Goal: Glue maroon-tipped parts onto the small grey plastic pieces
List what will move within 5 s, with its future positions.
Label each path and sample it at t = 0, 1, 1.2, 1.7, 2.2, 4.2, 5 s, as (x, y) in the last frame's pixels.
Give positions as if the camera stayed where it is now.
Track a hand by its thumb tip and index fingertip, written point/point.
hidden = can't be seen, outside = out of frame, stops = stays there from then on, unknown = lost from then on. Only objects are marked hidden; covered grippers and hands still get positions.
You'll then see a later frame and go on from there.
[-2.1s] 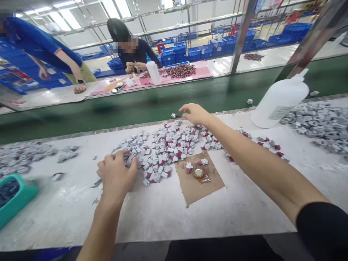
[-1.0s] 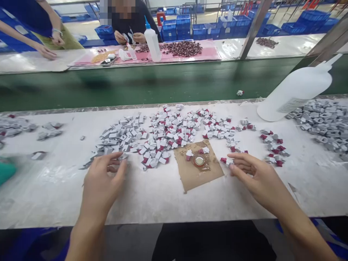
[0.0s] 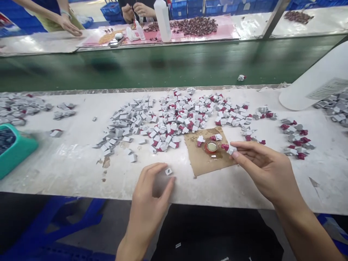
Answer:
maroon-tipped grey part: (229, 149) (222, 146) (223, 147) (236, 141) (242, 141) (182, 48) (182, 48)
small grey plastic piece: (169, 172) (185, 167) (185, 166) (210, 146) (224, 142) (180, 51) (180, 51)
maroon-tipped grey part: (241, 78) (241, 78) (241, 78) (241, 78) (241, 78) hidden (217, 134)
left hand: (170, 177)/(168, 167) (181, 171)/(183, 162) (183, 169)/(186, 168) (211, 151)/(209, 146) (226, 150)/(224, 145) (141, 108)/(144, 107) (182, 110)/(183, 109)
right hand: (231, 153)/(229, 145) (223, 148)/(218, 144) (223, 149)/(218, 145) (228, 148)/(225, 140) (228, 149)/(224, 139) unknown

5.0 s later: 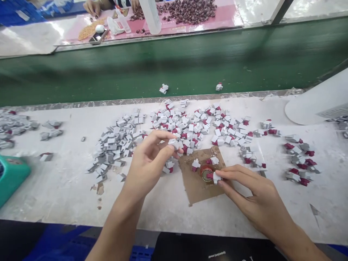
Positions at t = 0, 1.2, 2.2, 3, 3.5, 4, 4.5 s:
maroon-tipped grey part: (214, 177) (230, 148) (178, 104) (205, 83) (188, 85) stops
small grey plastic piece: (174, 144) (215, 148) (173, 109) (182, 96) (186, 89) stops
maroon-tipped grey part: (219, 87) (219, 87) (174, 88) hidden hidden hidden hidden
maroon-tipped grey part: hidden hidden hidden (263, 74) (258, 109) (267, 133) (241, 177)
left hand: (174, 144)/(176, 141) (220, 150)/(221, 147) (177, 110)/(177, 106) (205, 87)/(203, 84) (160, 112)/(162, 107) (148, 121)/(151, 115) (135, 127)/(139, 120)
right hand: (222, 180)/(213, 176) (233, 151)/(229, 142) (176, 89)/(167, 87) (247, 86)/(244, 87) (242, 110)/(243, 114) (259, 131)/(259, 136) (244, 183)/(239, 175)

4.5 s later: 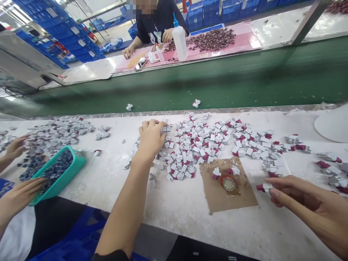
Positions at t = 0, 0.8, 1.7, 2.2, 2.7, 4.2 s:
maroon-tipped grey part: (265, 187) (273, 191) (237, 188) (245, 188) (259, 186) (236, 97)
small grey plastic piece: hidden hidden (208, 191) (221, 188) (245, 182) hidden
left hand: (164, 133)/(167, 127) (172, 127)/(172, 127) (202, 195)/(203, 185) (217, 190)/(218, 185) (249, 183)/(248, 175) (231, 99)/(227, 99)
right hand: (268, 193)/(262, 185) (270, 190)/(266, 187) (247, 192)/(238, 188) (251, 187)/(248, 182) (261, 180)/(259, 176) (293, 136)/(281, 131)

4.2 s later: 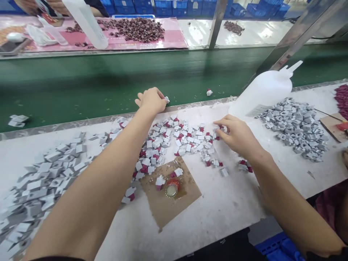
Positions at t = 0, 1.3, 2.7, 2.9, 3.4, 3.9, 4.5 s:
maroon-tipped grey part: (166, 99) (79, 126) stops
maroon-tipped grey part: (219, 129) (212, 186) (195, 191) (184, 204) (171, 207) (169, 208) (168, 209)
small grey plastic piece: hidden hidden (80, 158) (109, 184) (136, 227) (139, 218) (138, 217)
left hand: (167, 102)/(163, 102) (80, 196)/(91, 182) (83, 162)/(87, 158) (104, 192)/(107, 184) (133, 232)/(139, 222) (134, 225)/(142, 216) (139, 219)/(144, 211)
right hand: (217, 129)/(210, 126) (216, 183)/(218, 176) (207, 191)/(203, 181) (195, 198)/(192, 190) (182, 199)/(182, 193) (183, 200)/(179, 197) (182, 197)/(177, 194)

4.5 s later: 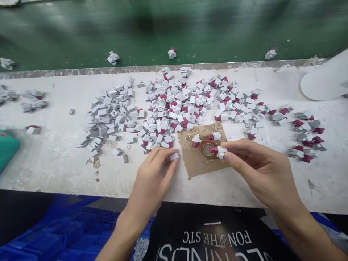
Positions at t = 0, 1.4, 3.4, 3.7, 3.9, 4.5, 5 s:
maroon-tipped grey part: (219, 152) (163, 34) (69, 31) stops
small grey plastic piece: (174, 157) (157, 38) (66, 37) stops
maroon-tipped grey part: (172, 53) (235, 47) hidden (242, 166) (224, 166) (215, 157) (234, 156)
small grey plastic piece: hidden hidden hidden (123, 160) (149, 162) (172, 169) (209, 154)
left hand: (175, 159)/(180, 154) (167, 54)/(167, 54) (138, 162)/(132, 159) (126, 164)/(122, 162) (147, 166)/(147, 162) (171, 171)/(175, 165) (216, 157)/(215, 150)
right hand: (223, 152)/(220, 147) (230, 54)/(224, 44) unknown

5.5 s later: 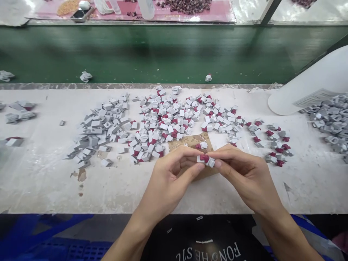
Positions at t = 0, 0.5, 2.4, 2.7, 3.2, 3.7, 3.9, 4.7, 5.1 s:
maroon-tipped grey part: (208, 160) (174, 88) (154, 77) stops
small grey plastic piece: (200, 159) hidden (151, 80) stops
maroon-tipped grey part: (208, 78) (200, 75) (222, 167) (212, 164) (207, 162) (204, 161) (201, 160) (208, 153) (204, 153)
small grey plastic piece: hidden hidden (136, 146) (161, 169) (162, 172) (162, 173) (170, 172) (196, 156) (198, 157)
left hand: (205, 163)/(206, 159) (177, 96)/(179, 92) (136, 147)/(136, 144) (160, 173)/(162, 168) (159, 176)/(162, 171) (161, 174)/(167, 170) (168, 175)/(173, 170) (199, 158)/(200, 153) (200, 158)/(204, 155)
right hand: (212, 160)/(205, 157) (206, 86)/(192, 79) (227, 173)/(224, 162) (217, 168)/(213, 163) (213, 166)/(210, 160) (212, 166)/(206, 162) (211, 163)/(202, 162) (211, 155)/(208, 146) (208, 158)/(203, 151)

